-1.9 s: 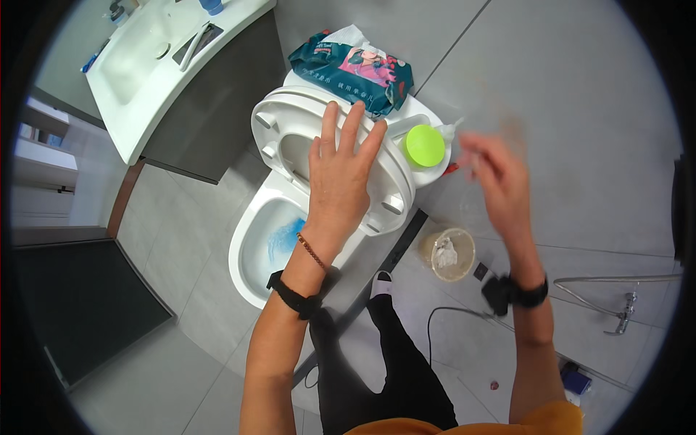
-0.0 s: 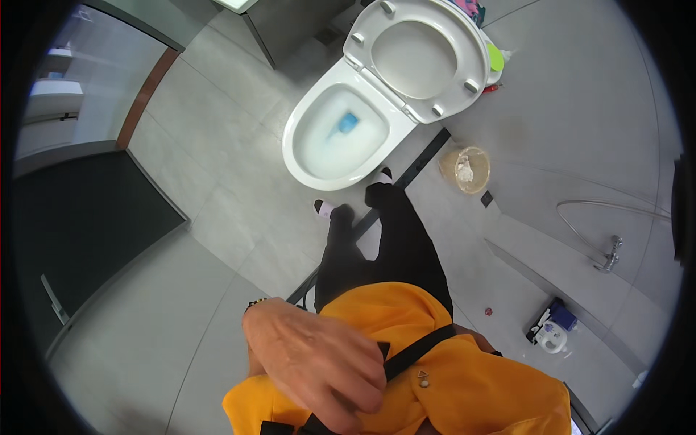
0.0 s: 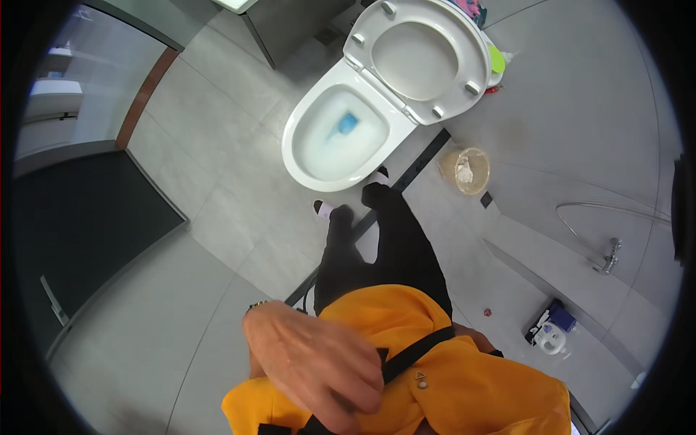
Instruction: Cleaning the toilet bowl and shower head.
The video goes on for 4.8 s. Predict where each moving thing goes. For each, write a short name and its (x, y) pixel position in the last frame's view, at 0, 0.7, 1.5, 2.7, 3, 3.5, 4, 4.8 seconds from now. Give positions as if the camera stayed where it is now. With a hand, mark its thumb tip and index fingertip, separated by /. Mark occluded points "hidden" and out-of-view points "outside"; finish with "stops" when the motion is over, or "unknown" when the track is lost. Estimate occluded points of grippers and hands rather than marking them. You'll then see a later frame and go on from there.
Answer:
left hand: (336, 432)/(347, 425) (348, 262)/(325, 245) (367, 261)/(342, 247) stops
right hand: (436, 334)/(434, 324) (349, 141)/(341, 137) (358, 131)/(358, 133) (356, 138)/(356, 139) (354, 137)/(355, 137) (354, 134)/(357, 127) stops

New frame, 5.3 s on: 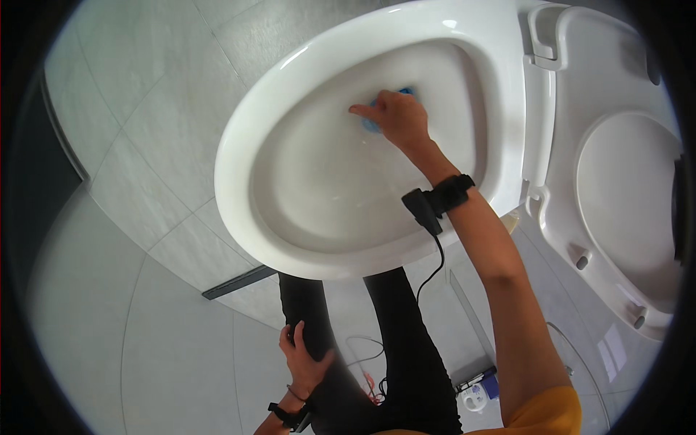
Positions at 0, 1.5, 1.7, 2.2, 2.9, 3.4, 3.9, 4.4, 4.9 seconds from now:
right hand: (357, 104)/(383, 111) (374, 123)/(367, 116) (366, 116)/(366, 114) (383, 120)/(385, 120) (382, 118)/(383, 117) (384, 134)/(378, 128) (373, 123)/(372, 119) (380, 125)/(377, 117) (389, 125)/(389, 118)

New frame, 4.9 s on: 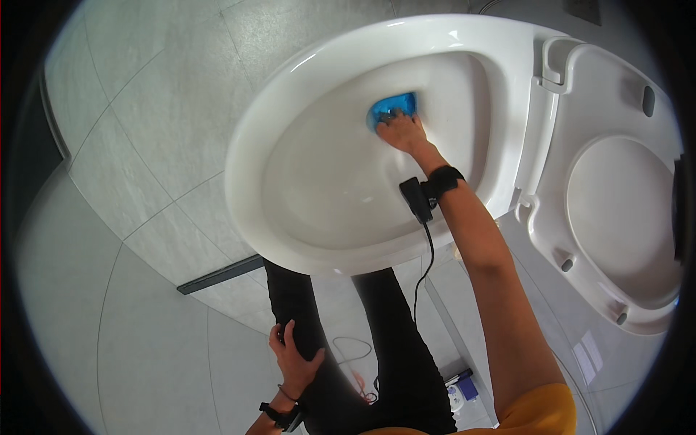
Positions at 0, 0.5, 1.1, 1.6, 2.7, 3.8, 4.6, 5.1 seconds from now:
left hand: (320, 349)/(291, 320) (318, 350)/(290, 322) (322, 349)/(293, 321) (323, 347)/(294, 320) (318, 349)/(288, 321) (220, 312)/(202, 286) (190, 345)/(187, 332) (219, 386)/(213, 371)
right hand: (382, 127)/(381, 121) (370, 110)/(368, 108) (372, 108)/(388, 109) (380, 105)/(382, 110) (370, 109)/(377, 111) (433, 222)/(441, 193) (527, 392)/(554, 387) (481, 334)/(484, 324)

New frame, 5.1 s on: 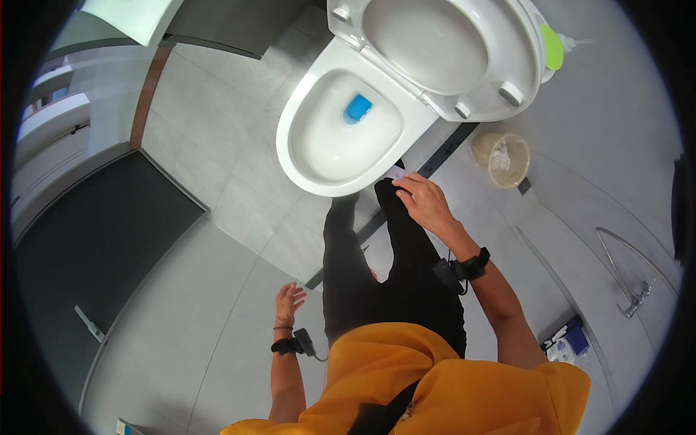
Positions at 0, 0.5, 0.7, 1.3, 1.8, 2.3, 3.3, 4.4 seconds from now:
left hand: (293, 281)/(295, 281) (270, 289)/(276, 286) (251, 291)/(258, 289) (208, 253)/(214, 251) (139, 165)/(146, 164) (96, 41)/(103, 37) unknown
right hand: (401, 189)/(397, 181) (379, 182)/(375, 176) (343, 189)/(339, 181) (363, 176)/(365, 163) unknown

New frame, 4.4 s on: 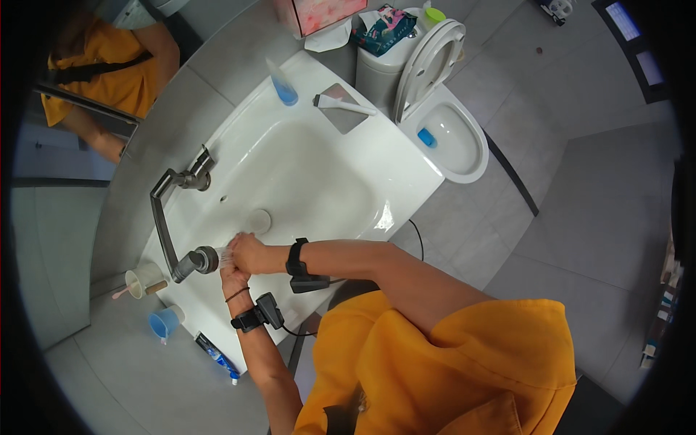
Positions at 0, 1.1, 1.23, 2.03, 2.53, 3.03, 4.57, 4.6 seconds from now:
left hand: (233, 227)/(238, 222) (234, 221)/(239, 216) (237, 223)/(236, 218) (239, 268)/(233, 250) (269, 278)/(248, 270) (259, 284)/(237, 268) (381, 240)/(376, 240) (384, 235)/(379, 236)
right hand: (246, 246)/(245, 244) (254, 231)/(244, 221) (238, 189)/(229, 170) (249, 203)/(240, 188) (279, 226)/(269, 218) (293, 237)/(288, 225) (496, 276)/(493, 269) (499, 273)/(497, 265)

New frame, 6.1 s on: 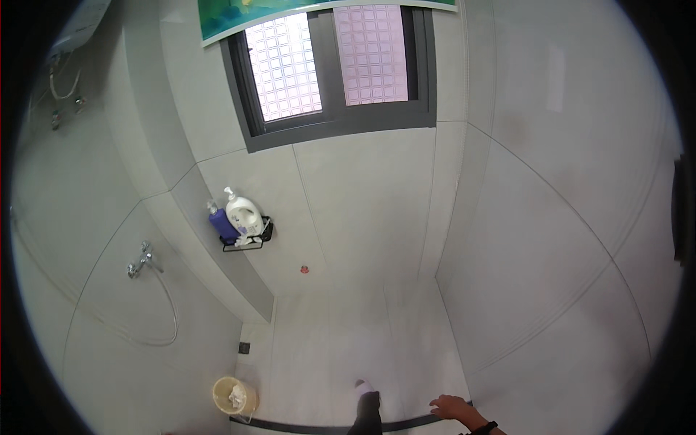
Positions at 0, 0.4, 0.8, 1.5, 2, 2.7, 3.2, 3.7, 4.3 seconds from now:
sliding frosted window pane: (371, 54) (371, 54) (371, 54) (369, 65) (370, 75) (316, 84) (302, 87) (284, 71) (279, 66)
left hand: outside (293, 347)/(296, 352) (300, 167)/(298, 143) (328, 122)/(329, 104) (313, 127)/(316, 108) (291, 126)/(288, 105) (275, 135)/(273, 112) (266, 134)/(266, 116) (255, 136)/(261, 121)
right hand: (432, 410)/(431, 404) (417, 335)/(419, 330) (418, 276)/(419, 273) (398, 242)/(398, 241) (382, 233)/(383, 234) (413, 208)/(412, 206) (400, 210)/(398, 208) (414, 209)/(413, 207) (447, 118)/(437, 103)

